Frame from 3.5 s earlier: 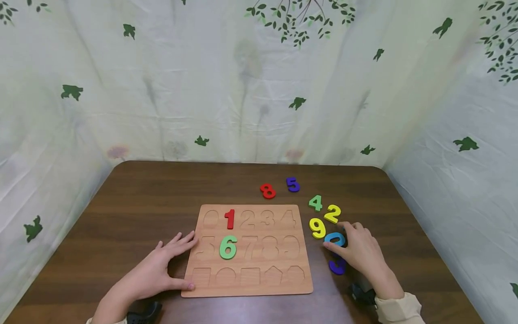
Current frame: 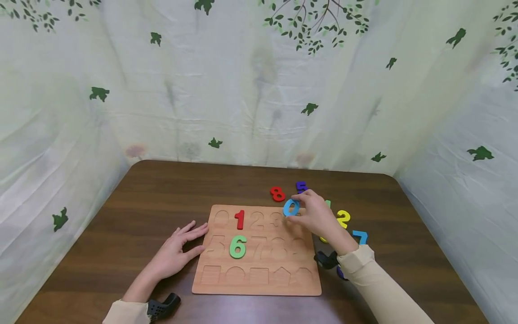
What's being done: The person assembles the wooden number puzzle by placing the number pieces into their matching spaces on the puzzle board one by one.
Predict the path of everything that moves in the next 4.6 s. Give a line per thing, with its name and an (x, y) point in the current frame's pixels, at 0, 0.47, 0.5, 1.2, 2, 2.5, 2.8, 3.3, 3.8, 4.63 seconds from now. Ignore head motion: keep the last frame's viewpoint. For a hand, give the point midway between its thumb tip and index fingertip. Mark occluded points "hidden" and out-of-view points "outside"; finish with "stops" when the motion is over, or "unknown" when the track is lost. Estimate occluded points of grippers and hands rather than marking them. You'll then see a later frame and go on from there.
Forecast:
blue number 0 piece: (291, 208) (271, 203) (269, 203) (240, 205) (222, 218) stops
right hand: (282, 209) (261, 203) (260, 202) (230, 206) (212, 218) (211, 219) (211, 219) (221, 214) (247, 202) (304, 196)

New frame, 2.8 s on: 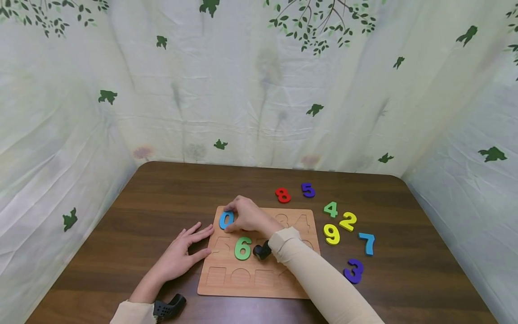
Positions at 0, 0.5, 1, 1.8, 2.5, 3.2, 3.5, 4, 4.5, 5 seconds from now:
right hand: (217, 220) (226, 215) (252, 204) (310, 197) (334, 208) (340, 216) stops

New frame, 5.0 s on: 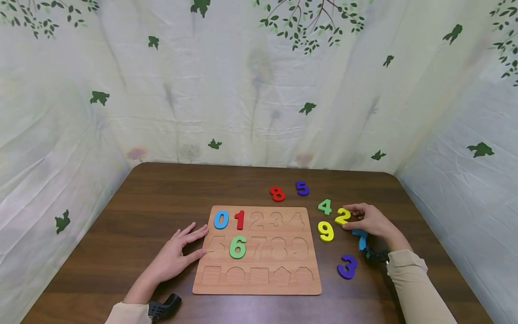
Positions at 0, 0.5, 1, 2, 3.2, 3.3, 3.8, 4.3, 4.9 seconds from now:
yellow number 2 piece: (343, 216) (341, 211) (325, 203) (293, 202) (264, 215) (263, 217) (256, 221) stops
right hand: (335, 217) (333, 213) (318, 204) (287, 203) (257, 216) (255, 218) (249, 222) stops

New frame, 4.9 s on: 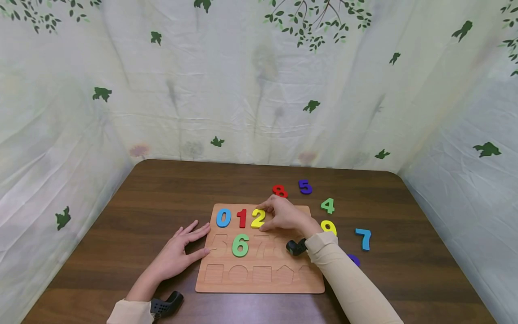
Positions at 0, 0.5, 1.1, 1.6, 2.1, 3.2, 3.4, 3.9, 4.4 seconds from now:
right hand: (251, 219) (251, 220) (251, 220) (258, 215) (277, 212) (330, 227) (341, 238) (346, 257) (344, 264)

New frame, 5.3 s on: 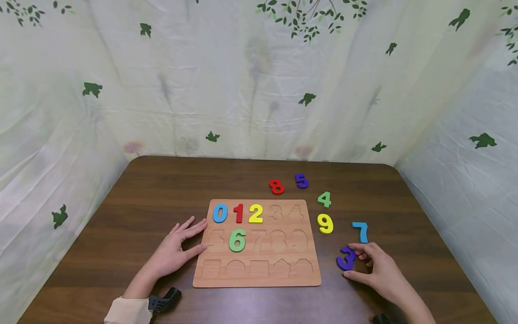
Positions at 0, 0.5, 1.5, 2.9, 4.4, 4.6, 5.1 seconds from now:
purple number 3 piece: (346, 258) (347, 258) (348, 254) (299, 213) (275, 210) stops
right hand: (337, 259) (337, 258) (337, 255) (290, 214) (265, 212) stops

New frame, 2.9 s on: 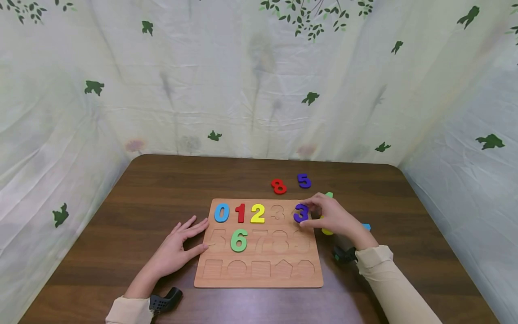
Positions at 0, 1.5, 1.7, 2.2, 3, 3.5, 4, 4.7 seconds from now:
purple number 3 piece: (301, 213) (277, 210) stops
right hand: (292, 214) (267, 212) (267, 212) (268, 215) (268, 214) (268, 214) (267, 214) (279, 204)

